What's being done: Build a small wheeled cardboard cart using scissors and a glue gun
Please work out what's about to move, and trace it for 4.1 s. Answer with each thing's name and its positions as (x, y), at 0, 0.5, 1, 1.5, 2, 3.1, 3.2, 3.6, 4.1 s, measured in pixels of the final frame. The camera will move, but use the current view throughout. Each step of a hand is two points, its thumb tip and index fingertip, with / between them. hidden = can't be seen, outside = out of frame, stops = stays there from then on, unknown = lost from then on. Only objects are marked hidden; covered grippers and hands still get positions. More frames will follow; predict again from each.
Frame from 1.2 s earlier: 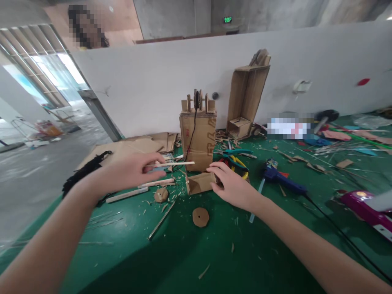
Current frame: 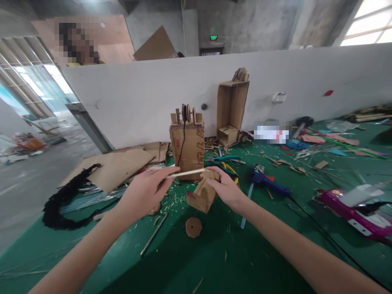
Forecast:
thin light wooden stick: (183, 174) (183, 187) (181, 198) (174, 207) (167, 217) stops
small folded cardboard box piece: (203, 193) (216, 173) (209, 182) (206, 189) (151, 147) (158, 149) (158, 149) (163, 152) (166, 160)
left hand: (172, 177)/(178, 170) (178, 194)/(168, 208) (178, 207)/(176, 205) (200, 202)/(200, 182) (156, 158)/(153, 148) unknown
right hand: (207, 179)/(204, 171) (223, 159)/(221, 161) (215, 166)/(209, 169) (213, 168)/(208, 169) (231, 159)/(233, 159) (199, 204)/(193, 200) (198, 205)/(194, 200) (169, 241)/(163, 235) (156, 243)/(155, 243)

